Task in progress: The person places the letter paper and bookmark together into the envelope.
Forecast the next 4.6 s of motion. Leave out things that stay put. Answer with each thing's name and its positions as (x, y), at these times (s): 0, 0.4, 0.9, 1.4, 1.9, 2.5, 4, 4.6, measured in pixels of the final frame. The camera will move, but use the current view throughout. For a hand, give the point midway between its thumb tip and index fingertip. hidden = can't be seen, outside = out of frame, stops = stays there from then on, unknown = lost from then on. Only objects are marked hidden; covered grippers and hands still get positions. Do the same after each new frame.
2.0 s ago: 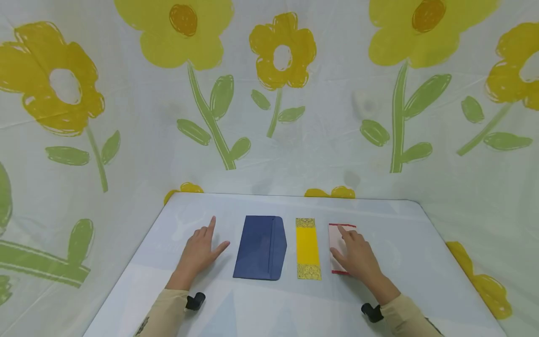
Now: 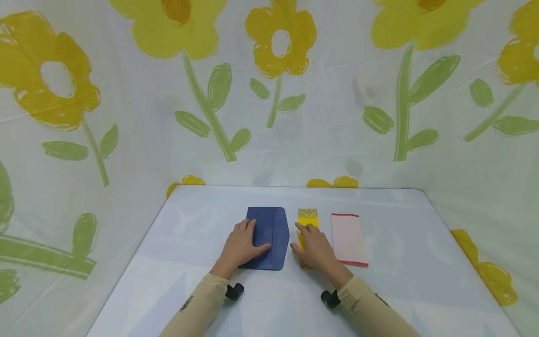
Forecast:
left hand: (260, 234) (267, 234) (265, 233) (263, 232) (272, 233) (269, 238) stops
right hand: (292, 235) (290, 235) (288, 235) (284, 229) stops

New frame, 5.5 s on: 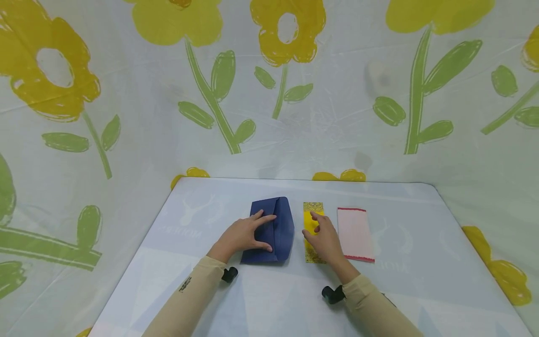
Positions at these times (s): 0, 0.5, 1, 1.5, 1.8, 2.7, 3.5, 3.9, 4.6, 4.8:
right hand: (305, 222) (311, 225) (316, 226) (318, 229) (318, 229) (317, 229) (315, 229) (315, 228) (317, 225) (317, 224)

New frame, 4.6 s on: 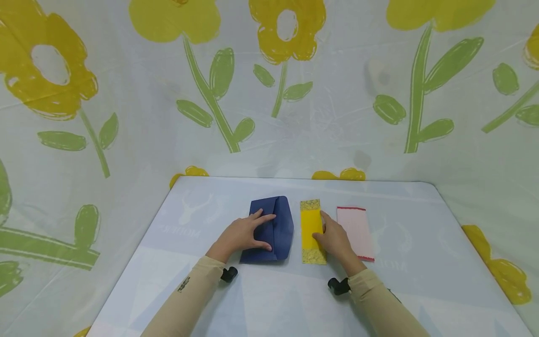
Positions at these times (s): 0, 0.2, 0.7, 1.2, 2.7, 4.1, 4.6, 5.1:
yellow bookmark: (312, 231) (311, 232) (309, 232) (309, 228) (307, 222) (294, 225) (290, 228) (286, 229)
right hand: (317, 224) (317, 223) (316, 224) (316, 221) (316, 214) (301, 217) (296, 219) (292, 220)

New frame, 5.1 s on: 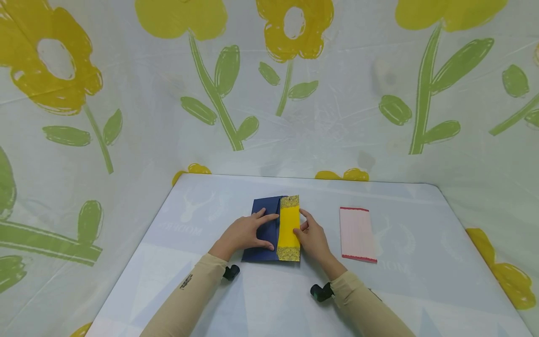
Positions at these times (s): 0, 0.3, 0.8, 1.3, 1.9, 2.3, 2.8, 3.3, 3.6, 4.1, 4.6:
yellow bookmark: (289, 228) (287, 228) (283, 229) (280, 228) (281, 227) (281, 227) (280, 228) stops
right hand: (295, 220) (292, 220) (286, 220) (282, 220) (284, 219) (284, 219) (281, 220) stops

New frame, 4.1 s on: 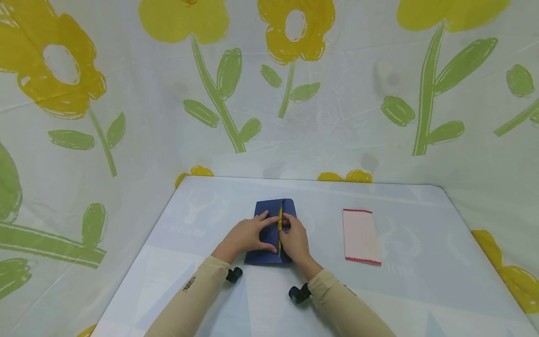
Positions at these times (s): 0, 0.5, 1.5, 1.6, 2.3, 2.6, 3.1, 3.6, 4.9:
right hand: (280, 223) (280, 224) (285, 222) (287, 221) (302, 221) (306, 220) (314, 220) (321, 220) (343, 219)

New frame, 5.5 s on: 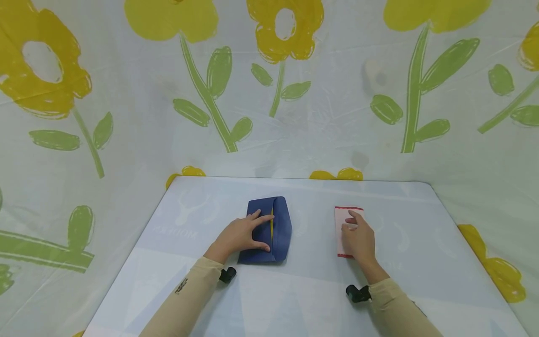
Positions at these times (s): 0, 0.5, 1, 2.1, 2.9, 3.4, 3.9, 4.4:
right hand: (348, 218) (356, 220) (362, 222) (361, 226) (362, 226) stops

